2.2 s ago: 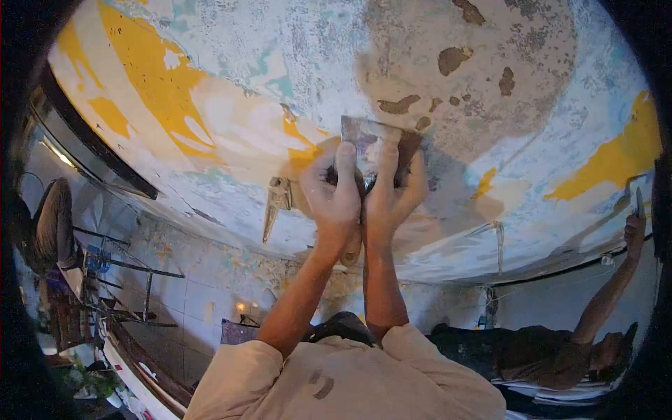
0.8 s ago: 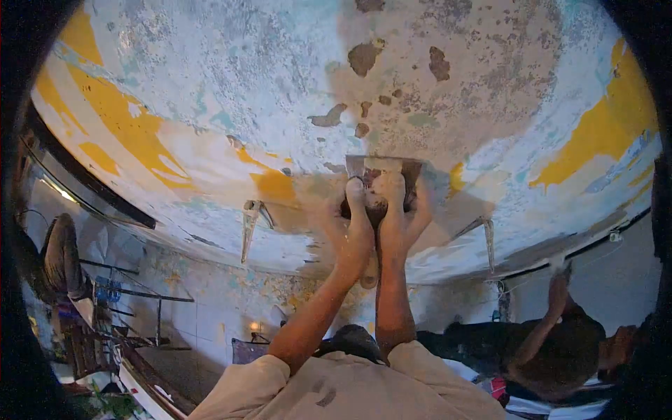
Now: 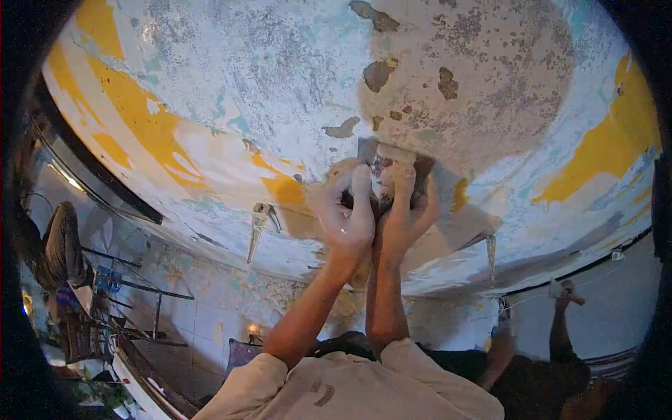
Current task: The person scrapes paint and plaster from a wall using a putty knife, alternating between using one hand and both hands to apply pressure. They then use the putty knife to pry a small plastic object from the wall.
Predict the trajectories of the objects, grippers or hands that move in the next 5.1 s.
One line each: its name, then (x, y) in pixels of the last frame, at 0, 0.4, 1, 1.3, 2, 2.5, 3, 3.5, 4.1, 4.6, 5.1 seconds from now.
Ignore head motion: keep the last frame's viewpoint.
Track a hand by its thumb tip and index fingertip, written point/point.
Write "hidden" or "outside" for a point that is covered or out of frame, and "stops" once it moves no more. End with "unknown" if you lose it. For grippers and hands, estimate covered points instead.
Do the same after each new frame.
wide putty knife with wooden handle: (383, 181) (361, 201) (346, 184) (343, 189) (397, 196) (411, 194) (430, 190) (445, 182) (447, 163) (403, 163) (403, 151)
left hand: (361, 168)/(370, 187) (339, 190)/(352, 208) (323, 173)/(337, 195) (322, 178)/(333, 202) (379, 176)/(380, 197) (396, 173)/(398, 184) (420, 169)/(410, 179) (434, 159)/(425, 166) (429, 137)/(430, 156) (380, 134)/(390, 153) (380, 128)/(385, 151)

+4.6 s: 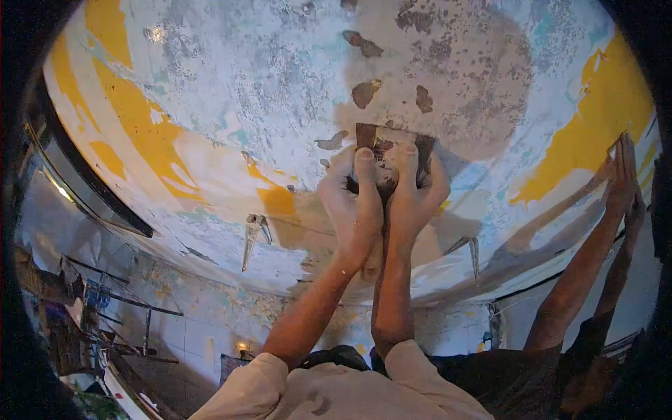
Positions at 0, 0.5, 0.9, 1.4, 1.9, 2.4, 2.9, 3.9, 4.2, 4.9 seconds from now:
wide putty knife with wooden handle: (386, 170) (386, 160) (392, 171) (396, 169) (389, 174) (362, 175) (346, 170) (387, 144) (392, 123) (353, 112)
left hand: (366, 145)/(375, 162) (366, 140)/(370, 160) (373, 150)/(374, 162) (383, 141)/(385, 148) (372, 147)/(374, 164) (339, 151)/(348, 178) (321, 148)/(335, 166) (362, 118)/(370, 133) (367, 94)/(375, 112) (318, 79)/(334, 102)

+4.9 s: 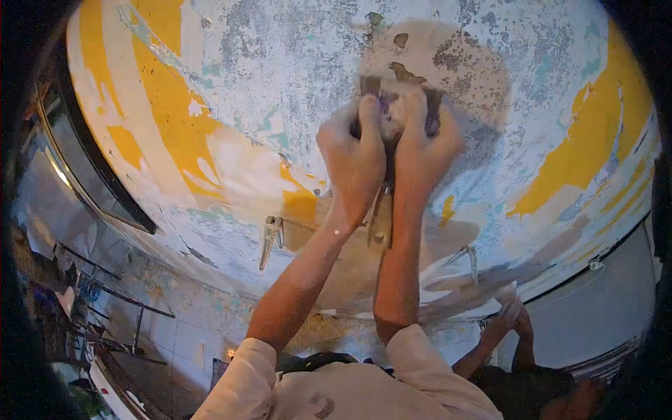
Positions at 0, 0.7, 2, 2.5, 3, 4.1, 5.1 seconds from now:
wide putty knife with wooden handle: (392, 129) (323, 103) (371, 195) (374, 182) (368, 180) (356, 218) (334, 205)
left hand: (369, 99)/(375, 119) (296, 72)/(303, 112) (357, 180)/(360, 194) (356, 164)/(361, 187) (341, 166)/(350, 185) (342, 210)/(352, 218) (319, 200)/(328, 211)
right hand: (415, 96)/(414, 103) (342, 88)/(349, 94) (385, 195)/(387, 190) (390, 176)/(390, 174) (376, 178)/(382, 172) (362, 210)/(370, 211) (333, 190)/(338, 183)

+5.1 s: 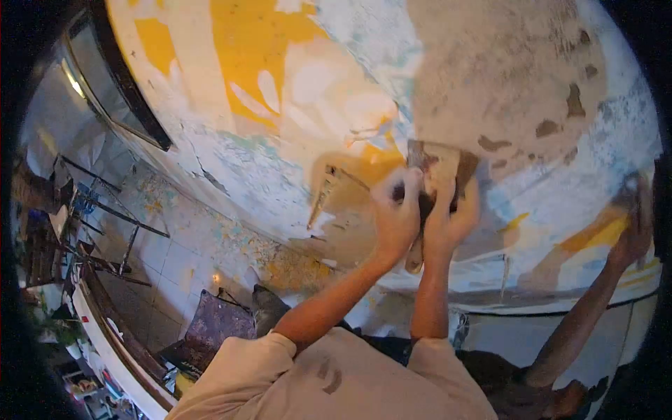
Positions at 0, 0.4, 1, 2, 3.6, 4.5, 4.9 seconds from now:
wide putty knife with wooden handle: (430, 184) (410, 159) (416, 130) (415, 112) (398, 241) (430, 200) (427, 201)
left hand: (415, 172)/(417, 186) (394, 146)/(394, 164) (399, 115)/(403, 144) (395, 101)/(405, 122) (302, 278)/(303, 271) (419, 174)/(416, 199) (414, 178)/(417, 198)
right hand: (440, 169)/(443, 161) (406, 117)/(409, 115) (438, 125)/(436, 133) (443, 99)/(436, 99) (390, 262)/(391, 249) (419, 219)/(434, 199) (419, 222)/(433, 204)

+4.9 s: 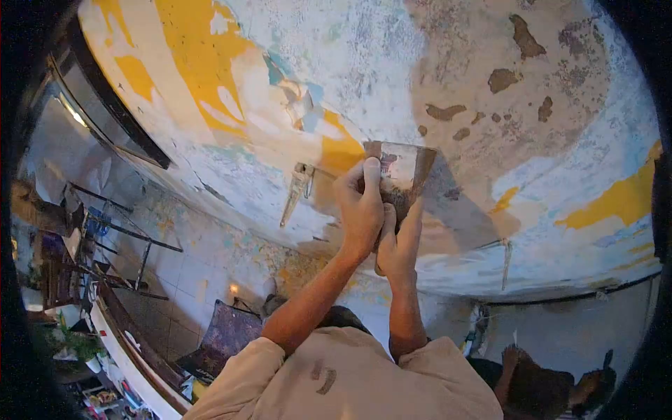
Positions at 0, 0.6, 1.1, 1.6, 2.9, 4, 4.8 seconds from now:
wide putty knife with wooden handle: (395, 187) (407, 184) (379, 128) (370, 90) (230, 35) (375, 164) (346, 138)
left hand: (373, 163)/(383, 185) (386, 149)/(394, 166) (347, 96)/(362, 138) (338, 63)/(353, 98) (203, 32)/(219, 58) (349, 185)/(363, 153) (335, 163)/(337, 122)
right hand: (388, 210)/(406, 189) (397, 198)/(421, 173) (370, 160)/(396, 126) (361, 137)/(398, 99) (227, 60)/(248, 42) (361, 196)/(391, 167) (336, 166)/(356, 128)

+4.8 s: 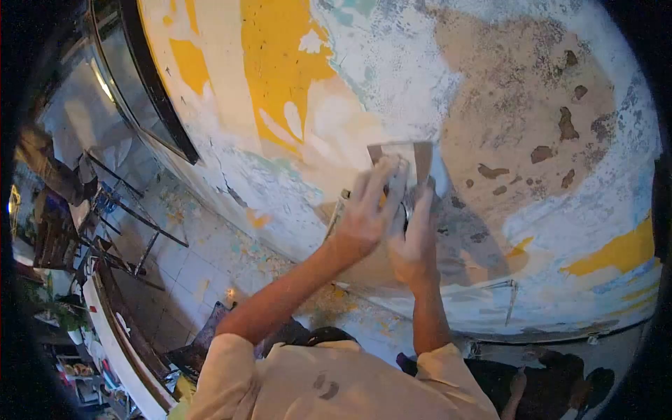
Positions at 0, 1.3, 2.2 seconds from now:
wide putty knife with wooden handle: (406, 180) (260, 10) (378, 137)
left hand: (391, 199)/(404, 166) (253, 38)/(255, 8) (364, 168)/(375, 126)
right hand: (393, 202)/(416, 172) (247, 39)/(266, 31) (363, 172)/(393, 147)

